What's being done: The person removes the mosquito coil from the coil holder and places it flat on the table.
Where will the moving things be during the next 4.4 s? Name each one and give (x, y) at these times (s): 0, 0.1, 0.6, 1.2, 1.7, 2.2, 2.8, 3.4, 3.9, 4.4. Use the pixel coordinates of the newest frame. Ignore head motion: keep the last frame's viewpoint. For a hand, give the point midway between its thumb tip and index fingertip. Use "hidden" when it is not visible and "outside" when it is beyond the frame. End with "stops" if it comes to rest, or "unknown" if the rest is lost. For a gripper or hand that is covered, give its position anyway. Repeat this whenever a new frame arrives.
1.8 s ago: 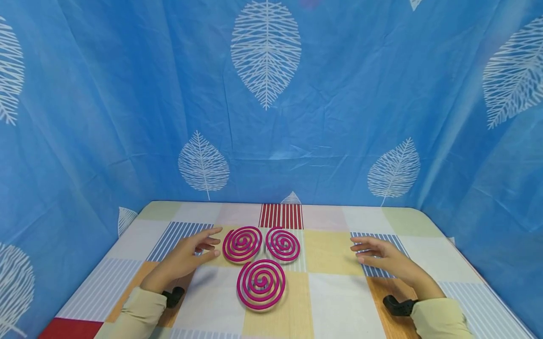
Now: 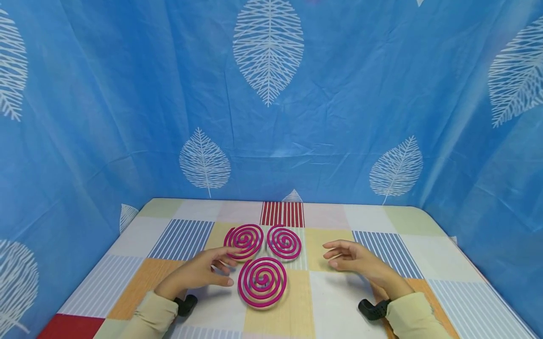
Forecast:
pink spiral mosquito coil: (262, 282) (262, 282) (262, 282) (262, 282) (262, 282) (262, 282) (263, 281) (261, 276) (262, 267) (266, 260)
left hand: (240, 268) (240, 269) (242, 274) (242, 278) (243, 280) (243, 281) (245, 281) (243, 277) (245, 266) (248, 258)
right hand: (330, 256) (328, 256) (318, 263) (305, 268) (296, 272) (287, 274) (282, 274) (282, 271) (283, 262) (287, 255)

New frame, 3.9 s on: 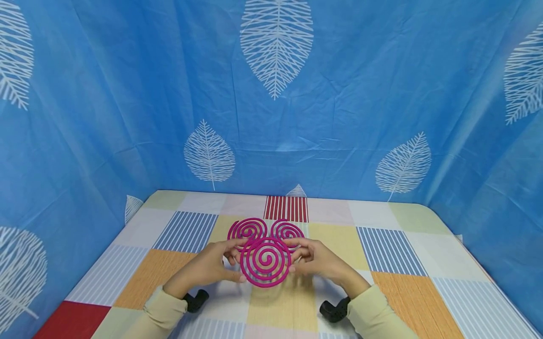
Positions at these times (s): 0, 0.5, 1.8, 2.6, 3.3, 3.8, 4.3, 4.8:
pink spiral mosquito coil: (266, 262) (270, 255) (288, 253) (303, 251) (313, 248) (319, 246) (325, 241) (330, 238)
left hand: (249, 260) (253, 253) (271, 251) (286, 251) (297, 249) (302, 248) (309, 244) (316, 241)
right hand: (287, 258) (291, 250) (307, 249) (322, 247) (331, 244) (338, 242) (345, 239) (352, 237)

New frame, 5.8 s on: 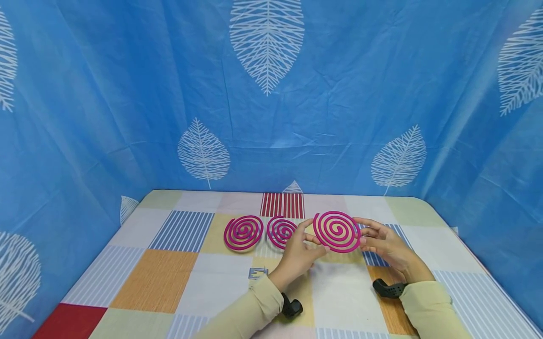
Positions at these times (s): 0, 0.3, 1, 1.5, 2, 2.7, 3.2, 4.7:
left hand: (323, 234) (326, 233) (330, 233) (329, 236) (329, 241) (327, 242) (331, 239) (305, 216)
right hand: (359, 231) (362, 231) (366, 231) (362, 234) (364, 236) (369, 237) (371, 236) (351, 230)

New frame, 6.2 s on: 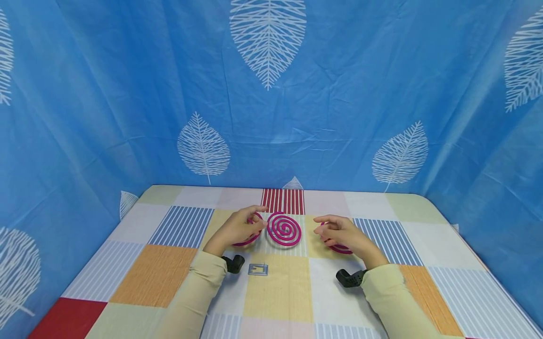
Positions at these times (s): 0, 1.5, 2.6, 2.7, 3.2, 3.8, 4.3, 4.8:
pink spiral mosquito coil: (284, 230) (284, 230) (284, 229) (284, 228) (284, 223) (287, 215) (290, 210) (294, 208)
left hand: (268, 217) (270, 226) (269, 230) (269, 230) (270, 224) (273, 216) (275, 211) (279, 209)
right hand: (319, 228) (304, 230) (302, 231) (302, 231) (302, 226) (306, 218) (308, 212) (311, 210)

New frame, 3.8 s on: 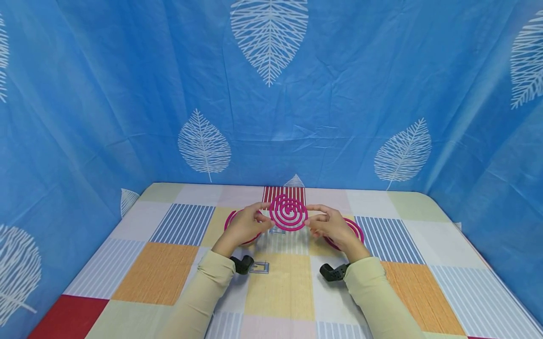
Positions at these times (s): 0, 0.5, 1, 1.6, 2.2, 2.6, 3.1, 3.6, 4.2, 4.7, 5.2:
pink spiral mosquito coil: (288, 213) (291, 208) (296, 207) (303, 212) (314, 216) (319, 218) (328, 223) (337, 224) (344, 225) (351, 226) (360, 228)
left hand: (274, 215) (276, 209) (280, 207) (290, 211) (301, 217) (307, 219) (314, 224) (322, 226) (332, 226) (338, 227) (345, 229)
right hand: (307, 216) (309, 211) (313, 208) (320, 214) (331, 218) (334, 220) (342, 223) (353, 225) (361, 227) (369, 228) (377, 230)

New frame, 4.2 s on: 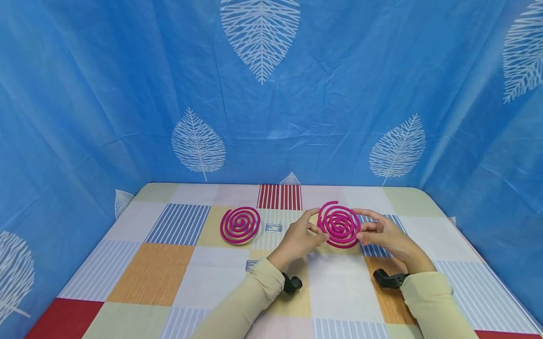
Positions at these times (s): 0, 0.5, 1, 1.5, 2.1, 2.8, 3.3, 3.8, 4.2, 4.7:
pink spiral mosquito coil: (339, 222) (346, 223) (355, 225) (361, 227) (372, 228) (379, 229) (382, 230) stops
left hand: (327, 224) (333, 225) (341, 226) (348, 227) (358, 229) (366, 231) (369, 232) (369, 235) stops
right hand: (356, 224) (364, 225) (372, 226) (380, 228) (390, 228) (399, 231) (399, 234) (400, 236) (400, 237) (406, 236)

